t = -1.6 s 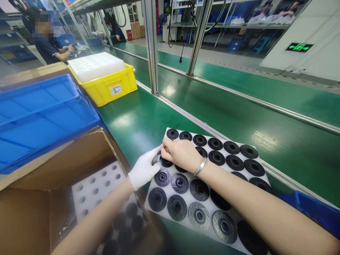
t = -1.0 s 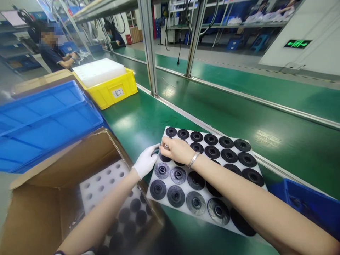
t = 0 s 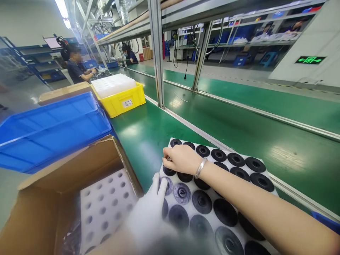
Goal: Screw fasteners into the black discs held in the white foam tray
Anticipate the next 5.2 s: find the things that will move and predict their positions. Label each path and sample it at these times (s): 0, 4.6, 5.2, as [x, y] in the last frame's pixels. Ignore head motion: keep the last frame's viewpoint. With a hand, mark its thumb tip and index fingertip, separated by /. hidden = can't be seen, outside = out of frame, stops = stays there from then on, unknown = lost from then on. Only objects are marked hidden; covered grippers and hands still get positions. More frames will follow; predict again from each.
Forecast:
metal screwdriver: [168, 157] outside outside
left hand: [175, 234]/[165, 177] outside unknown
right hand: [165, 158]/[169, 159] outside unknown

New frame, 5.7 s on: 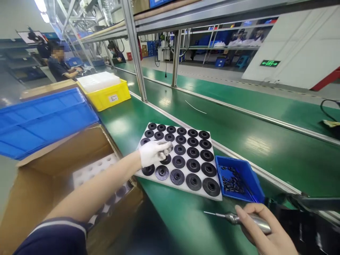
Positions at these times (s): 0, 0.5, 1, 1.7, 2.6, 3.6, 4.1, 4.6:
metal screwdriver: [243, 220] [168, 145] [153, 139] [152, 143] [152, 143] [142, 137] [138, 140] [137, 143]
left hand: [172, 145]/[171, 146] [142, 148]/[142, 148] [152, 155]/[145, 156] [150, 153]/[151, 153] [140, 142]/[144, 140] [145, 155]/[142, 156] [141, 150]/[141, 150] [136, 153]/[138, 154]
right hand: [238, 210]/[242, 216] [164, 140]/[170, 144] [150, 135]/[154, 137] [148, 141]/[151, 142] [147, 143]/[151, 144] [140, 132]/[144, 137] [133, 137]/[138, 139] [133, 140]/[138, 142]

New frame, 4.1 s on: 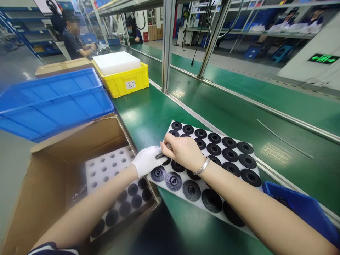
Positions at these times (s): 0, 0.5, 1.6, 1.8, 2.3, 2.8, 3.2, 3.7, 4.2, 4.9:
metal screwdriver: [168, 147] [164, 150] [184, 145] [190, 156] [190, 165] [176, 172] [178, 174] [184, 168] [170, 175] [154, 163]
left hand: [166, 157]/[165, 156] [159, 160]/[161, 161] [160, 157]/[160, 157] [164, 155]/[165, 163] [179, 170]/[176, 176] [168, 169]/[171, 172] [161, 166]/[162, 162] [164, 178]/[163, 175] [167, 177]/[159, 175] [146, 166]/[150, 170]
right hand: [162, 143]/[167, 145] [160, 146]/[164, 147] [181, 134]/[187, 144] [187, 145]/[193, 156] [183, 159]/[188, 165] [170, 171]/[175, 172] [169, 176]/[173, 176] [179, 160]/[185, 167] [162, 170]/[168, 172] [151, 162]/[156, 162]

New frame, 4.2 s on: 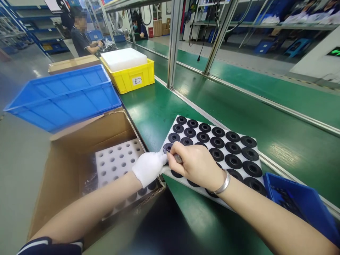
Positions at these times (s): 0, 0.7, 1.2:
metal screwdriver: [177, 158] [161, 151] [163, 156]
left hand: [172, 164]/[165, 163] [153, 154]/[156, 158] [150, 149]/[159, 146]
right hand: [170, 153]/[174, 156] [159, 150]/[163, 151] [158, 156]/[160, 156]

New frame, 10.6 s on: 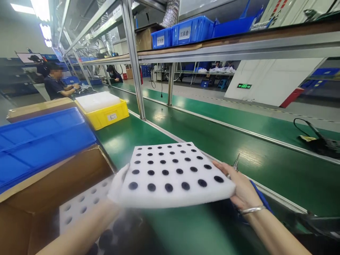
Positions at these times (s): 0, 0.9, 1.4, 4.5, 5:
white foam tray of black discs: [171, 174] [172, 175] [178, 175] stops
metal screwdriver: [235, 166] [228, 215] [273, 242] hidden outside
left hand: [132, 165]/[141, 167] [150, 156]/[148, 152] [203, 182]/[203, 170] unknown
right hand: [219, 164]/[214, 162] [214, 207]/[207, 206] [261, 233]/[265, 248] unknown

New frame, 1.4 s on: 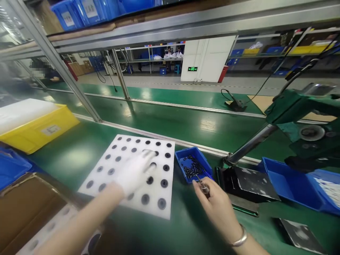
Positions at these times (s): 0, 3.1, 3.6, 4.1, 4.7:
metal screwdriver: [203, 187] hidden [221, 206] [218, 196] [217, 197]

